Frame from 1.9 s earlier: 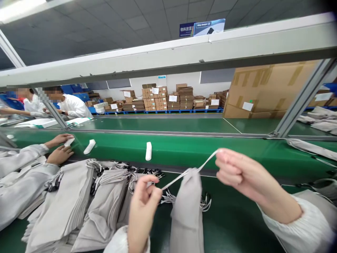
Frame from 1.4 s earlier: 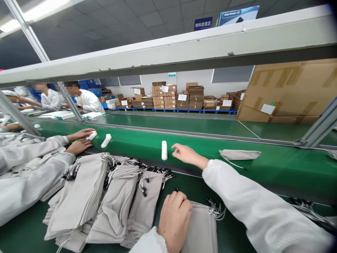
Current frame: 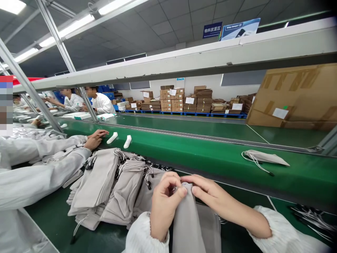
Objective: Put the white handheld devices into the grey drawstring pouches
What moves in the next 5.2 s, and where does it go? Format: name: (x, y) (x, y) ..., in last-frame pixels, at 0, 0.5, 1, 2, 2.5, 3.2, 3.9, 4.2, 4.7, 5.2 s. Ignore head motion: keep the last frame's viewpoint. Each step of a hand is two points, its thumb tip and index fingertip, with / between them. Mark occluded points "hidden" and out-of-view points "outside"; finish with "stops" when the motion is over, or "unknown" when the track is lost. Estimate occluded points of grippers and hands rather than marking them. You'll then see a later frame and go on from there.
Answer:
grey drawstring pouch: (187, 221) (212, 174) (247, 160) (247, 160) (247, 160) (247, 160) (247, 160) (247, 160) hidden hidden
white handheld device: (127, 141) (127, 141) (127, 141) (127, 141) (127, 141) (127, 141) (127, 141) (127, 141) (127, 141) (180, 151)
left hand: (187, 189)/(182, 194) (183, 191)/(182, 183) (199, 229)/(205, 217) (199, 229)/(205, 217) (200, 230)/(204, 217) (199, 229)/(204, 217) (198, 228)/(204, 216) (196, 225)/(202, 207) (188, 213)/(196, 208) (185, 203)/(188, 209)
right hand: (189, 188)/(182, 187) (242, 139)/(243, 147) (199, 167)/(195, 169) (196, 176)/(192, 179) (196, 176)/(192, 179) (196, 176)/(192, 179) (196, 176)/(192, 179) (196, 176)/(192, 179) (196, 176)/(192, 179) (178, 154)/(180, 151)

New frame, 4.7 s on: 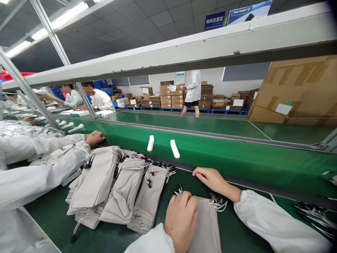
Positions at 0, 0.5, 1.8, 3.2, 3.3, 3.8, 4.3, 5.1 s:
grey drawstring pouch: (207, 228) (207, 228) (207, 238) (260, 157) stops
white handheld device: (151, 143) (151, 143) (151, 143) (187, 148) (194, 153) (205, 183) hidden hidden
grey drawstring pouch: hidden hidden outside outside outside outside (215, 239) (289, 157)
small stack of grey pouches: hidden hidden hidden hidden hidden outside outside (224, 238)
left hand: (190, 212)/(198, 206) (187, 202)/(190, 208) (198, 194)/(193, 199) (193, 208)/(197, 216) (195, 208)/(195, 214) (204, 207)/(200, 208) (162, 176)/(156, 178) (208, 207)/(205, 191)
right hand: (197, 174)/(193, 176) (179, 151)/(181, 148) (203, 194)/(190, 176) (193, 156)/(189, 143) (193, 159)/(193, 139) (203, 185)/(200, 164) (238, 191)/(242, 208) outside

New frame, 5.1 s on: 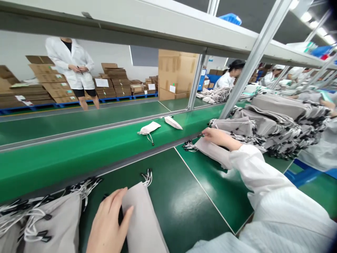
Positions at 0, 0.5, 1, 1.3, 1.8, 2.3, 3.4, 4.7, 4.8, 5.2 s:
small stack of grey pouches: (143, 221) (149, 226) (138, 227) (138, 246) (132, 230) (123, 228) (121, 226) stops
bundle of grey pouches: (215, 153) (211, 159) hidden hidden hidden hidden hidden hidden hidden hidden
left hand: (130, 205)/(126, 190) (130, 202)/(129, 194) (108, 211)/(105, 203) (105, 213)/(104, 200) (112, 212)/(121, 196) (108, 215)/(118, 197) (113, 214)/(115, 199) stops
right hand: (203, 137)/(200, 133) (200, 149)/(200, 137) unknown

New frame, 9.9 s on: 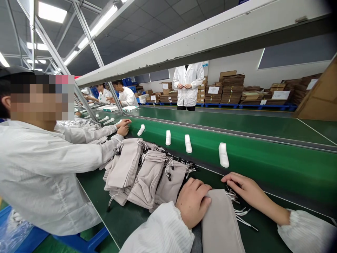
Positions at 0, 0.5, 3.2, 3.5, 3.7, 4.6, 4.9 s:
white handheld device: (224, 155) (233, 156) hidden hidden hidden hidden hidden
white handheld device: (188, 143) (188, 143) hidden (229, 156) (227, 163) hidden hidden
grey drawstring pouch: hidden hidden hidden (221, 233) (227, 246) (236, 246) (232, 216)
left hand: (208, 198)/(213, 191) (205, 194)/(207, 195) (216, 197)/(217, 197) (215, 194)/(212, 196) (219, 197)/(214, 196) (211, 177)/(208, 179) (186, 157)/(180, 159)
right hand: (226, 180)/(222, 183) (233, 158)/(234, 156) unknown

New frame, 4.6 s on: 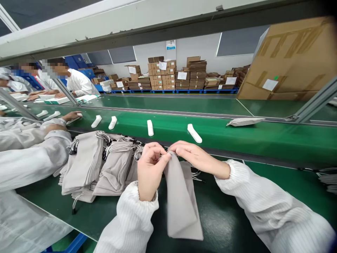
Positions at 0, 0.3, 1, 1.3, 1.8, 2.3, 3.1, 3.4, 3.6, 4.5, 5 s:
grey drawstring pouch: (179, 197) (174, 177) (274, 131) stops
white handheld device: (194, 133) (194, 133) (204, 131) (200, 129) hidden hidden hidden hidden hidden hidden hidden
grey drawstring pouch: hidden (186, 215) (186, 215) (184, 200) (173, 195) (179, 183) (259, 142) stops
white handheld device: (150, 128) (150, 128) (150, 128) (150, 128) (150, 128) (150, 128) (182, 130) (188, 139) (176, 153) hidden hidden
grey drawstring pouch: hidden hidden hidden hidden hidden hidden (179, 204) (179, 201) (181, 199) (224, 134) (224, 134)
white handheld device: (113, 122) (113, 122) (113, 122) (113, 122) (113, 122) (113, 122) (113, 122) (113, 122) (113, 122) (113, 122) (163, 127)
left hand: (171, 155)/(168, 157) (146, 143)/(142, 146) (171, 167)/(173, 169) (173, 167)/(173, 171) (170, 157)/(167, 160) (160, 156)/(158, 151) (174, 168)/(174, 173) (179, 168)/(173, 171) (177, 162)/(170, 166) (174, 171)/(179, 166) (172, 171)/(174, 172)
right hand: (174, 150)/(168, 154) (190, 146)/(194, 156) (206, 134)/(207, 129) (202, 135)/(202, 122) (175, 152)/(170, 151) (217, 116)/(215, 123) (186, 135)/(184, 121) (182, 140)/(193, 114) (180, 149)/(178, 146) (210, 111)/(211, 102) (160, 134)/(162, 128)

